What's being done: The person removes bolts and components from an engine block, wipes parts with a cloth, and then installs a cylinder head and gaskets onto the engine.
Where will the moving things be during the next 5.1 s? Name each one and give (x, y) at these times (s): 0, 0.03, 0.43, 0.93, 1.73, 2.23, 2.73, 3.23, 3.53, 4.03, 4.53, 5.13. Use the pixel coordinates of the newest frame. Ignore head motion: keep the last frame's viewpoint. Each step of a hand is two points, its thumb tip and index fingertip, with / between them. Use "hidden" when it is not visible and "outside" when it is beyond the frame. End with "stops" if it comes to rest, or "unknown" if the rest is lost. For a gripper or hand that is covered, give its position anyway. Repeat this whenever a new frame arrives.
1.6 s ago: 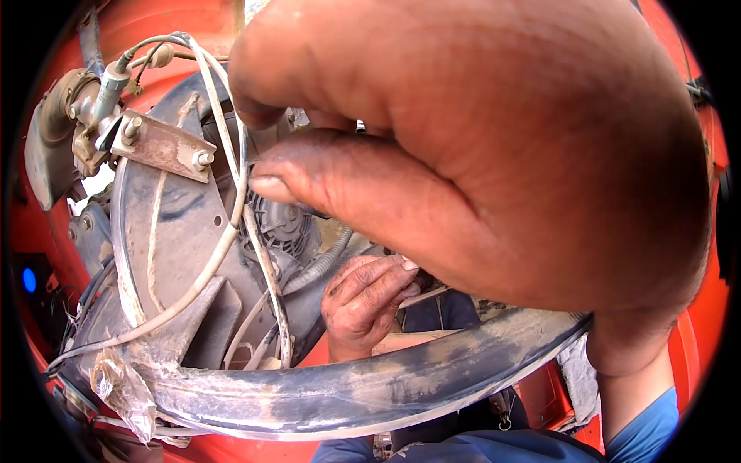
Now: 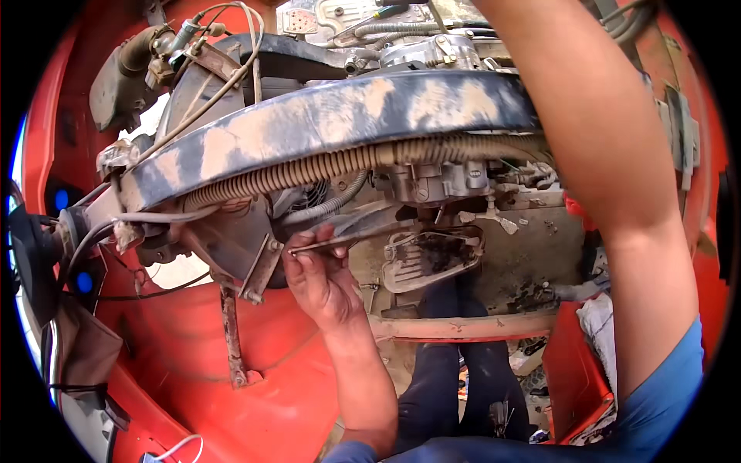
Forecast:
pair of long thin metal push rods: (347, 238) (352, 259) (418, 328) (387, 294) (472, 346) (476, 427) (592, 439) (594, 429) stops
left hand: (307, 252)/(311, 229) (316, 267)/(321, 244) (407, 281)/(415, 276) (395, 262)/(396, 264) (482, 350)/(485, 346) (451, 459)/(458, 450) (453, 333)/(461, 343) (475, 293)/(474, 303) (451, 302)/(455, 303) (455, 278)/(462, 277) (383, 117)/(369, 79) (384, 108)/(390, 49)
right hand: outside outside (671, 169)/(628, 137) (438, 300)/(441, 293) (460, 357)/(466, 330) (472, 435)/(481, 428) (584, 444)/(591, 445) (584, 435)/(589, 438) (584, 438)/(593, 437) (547, 416)/(555, 412) (531, 360)/(535, 355) (509, 339)/(512, 336)

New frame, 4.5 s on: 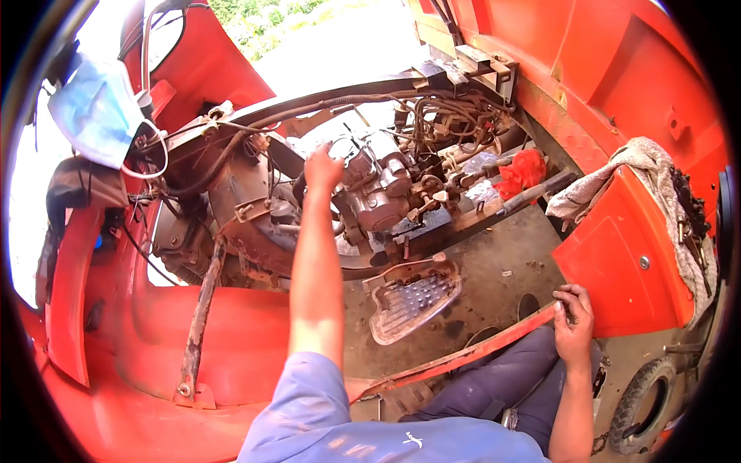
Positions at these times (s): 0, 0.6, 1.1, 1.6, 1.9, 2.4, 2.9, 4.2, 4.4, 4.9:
aluminium cylinder head: (595, 381) (595, 381) (595, 381) (595, 381) (595, 381) (595, 381) (595, 381) (596, 379) (621, 397) (626, 443)
left hand: (339, 159)/(330, 144) (341, 161)/(340, 134) (344, 160)/(347, 131) (344, 160)/(346, 131) (339, 165)/(342, 134) (330, 147)/(334, 129) (431, 263)/(428, 257) (452, 315)/(449, 309) (464, 306)/(461, 293) (559, 411)/(576, 389)
right hand: (558, 306)/(558, 298) (518, 305)/(518, 298) (516, 307)/(515, 300) (511, 307)/(512, 301) (512, 308)/(512, 302) (523, 336)/(524, 327) (582, 399)/(600, 398) (602, 378)/(610, 377) (620, 407)/(623, 395) (629, 462)/(645, 423)

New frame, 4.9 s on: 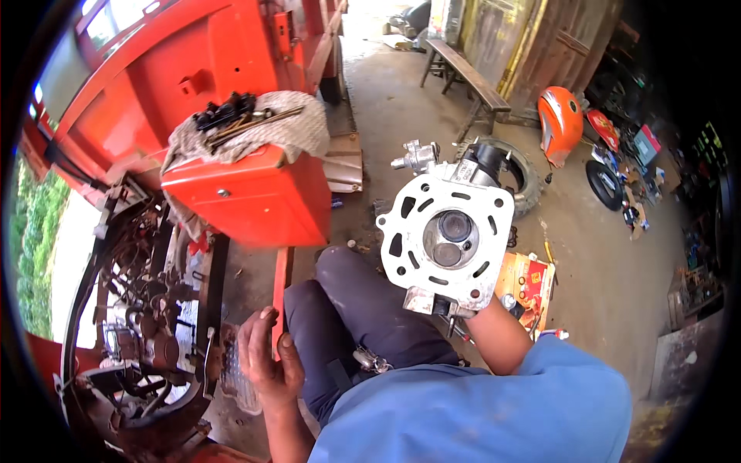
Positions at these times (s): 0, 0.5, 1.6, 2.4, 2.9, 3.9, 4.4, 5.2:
aluminium cylinder head: (447, 237) (265, 317) (258, 336) (221, 332) (257, 318) (266, 323) (260, 326) (278, 345)
left hand: (282, 332)/(262, 312) (195, 409)/(174, 393) (204, 365)/(167, 366) (262, 292)/(198, 252) (219, 328)/(161, 303) (161, 287)/(112, 277) (153, 291)/(109, 287) (228, 267)/(168, 223)
right hand: (484, 231)/(436, 209) (259, 283)/(221, 308) (271, 313)/(244, 323) (263, 291)/(233, 304) (262, 294)/(230, 307) (257, 286)/(229, 313) (264, 289)/(232, 312) (262, 301)/(236, 317)

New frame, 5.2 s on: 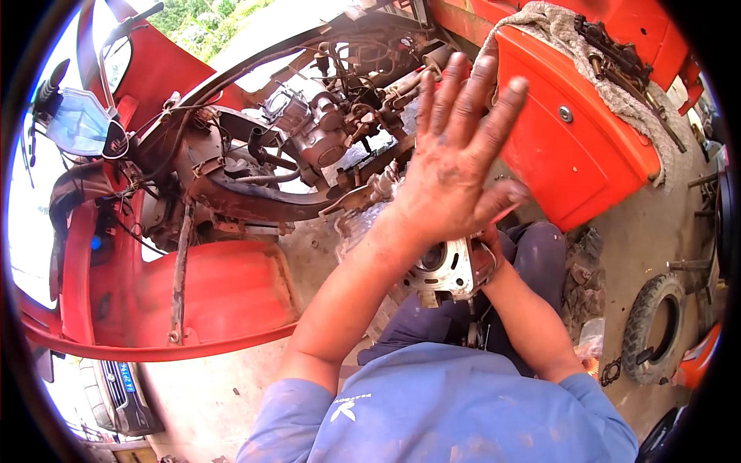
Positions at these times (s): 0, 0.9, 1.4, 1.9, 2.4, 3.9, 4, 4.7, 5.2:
aluminium cylinder head: (443, 264) (427, 216) (447, 235) (467, 202) (442, 221) (364, 172) (350, 164) (276, 147) (255, 117)
left hand: (532, 198)/(510, 82) (552, 208)/(550, 105) (418, 209)/(382, 149) (513, 256)/(502, 163) (418, 139)/(390, 101) (383, 234)/(300, 186) (353, 228)/(299, 184) (245, 168)/(259, 154) (228, 133)/(241, 123)
right hand: (482, 225)/(441, 207) (497, 213)/(458, 196) (497, 229)/(454, 210) (495, 211)/(458, 173) (479, 220)/(438, 199) (432, 192)/(411, 154) (431, 182)/(416, 143) (314, 117)/(320, 118) (290, 94)/(290, 97)

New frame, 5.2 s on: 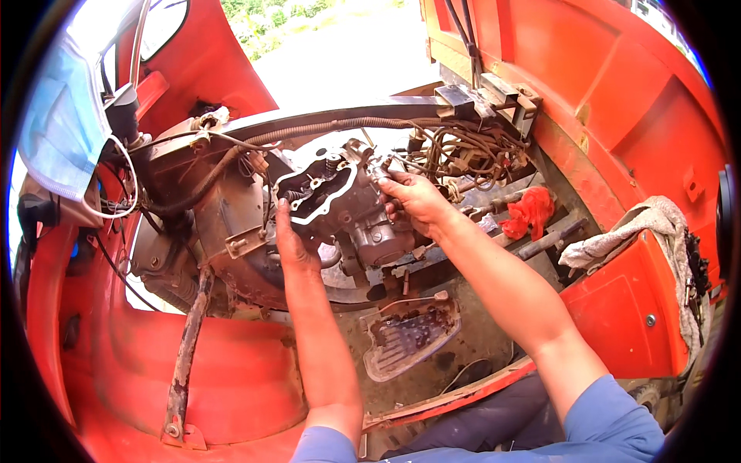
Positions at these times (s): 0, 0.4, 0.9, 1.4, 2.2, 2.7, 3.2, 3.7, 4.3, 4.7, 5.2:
aluminium cylinder head: (325, 191) (317, 166) (343, 162) (327, 157) (330, 159) (331, 158) (330, 156) (331, 155) (339, 162) stops
left hand: (283, 198)/(300, 189) (272, 167)/(290, 153) (297, 162)/(313, 158) (279, 158)/(302, 148) (280, 160)/(301, 149) (283, 162)/(304, 151) (283, 160)/(302, 151) (283, 154)/(308, 144) (293, 163)/(319, 156) (298, 161)/(316, 152) (299, 160)/(317, 153)
right hand: (381, 180)/(376, 182) (371, 162)/(366, 163) (401, 157)/(396, 158) (366, 141)/(360, 143) (376, 150)/(369, 152) (380, 162)/(379, 156) (377, 161)/(374, 155) (372, 158)/(369, 156) (375, 156)/(375, 164) (378, 148)/(391, 142) (376, 140)/(384, 153)

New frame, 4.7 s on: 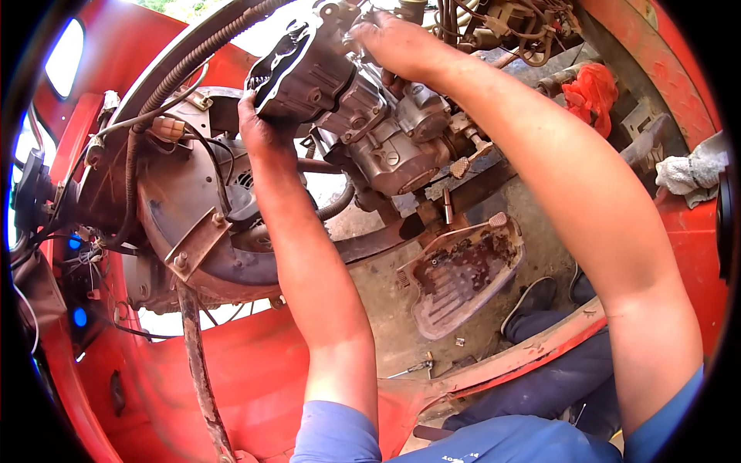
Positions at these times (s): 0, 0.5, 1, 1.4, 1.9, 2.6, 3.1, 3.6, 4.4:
aluminium cylinder head: (301, 69) (301, 66) (301, 67) (302, 69) (302, 66) (314, 63) (320, 55) (321, 53) (320, 69)
left hand: (250, 93)/(274, 71) (251, 91)/(275, 72) (252, 96)/(276, 76) (255, 100)/(276, 86) (250, 85)/(246, 90) (299, 52)/(272, 48) (343, 59)/(286, 32) (335, 57)/(284, 30) (328, 70)/(271, 48)
right hand: (353, 30)/(374, 21) (347, 23)/(369, 39) (348, 19)/(369, 33) (351, 23)/(371, 36) (355, 24)/(374, 39) (357, 24)/(374, 43) (354, 26)/(375, 43) (356, 23)/(375, 38) (565, 312)/(567, 274)

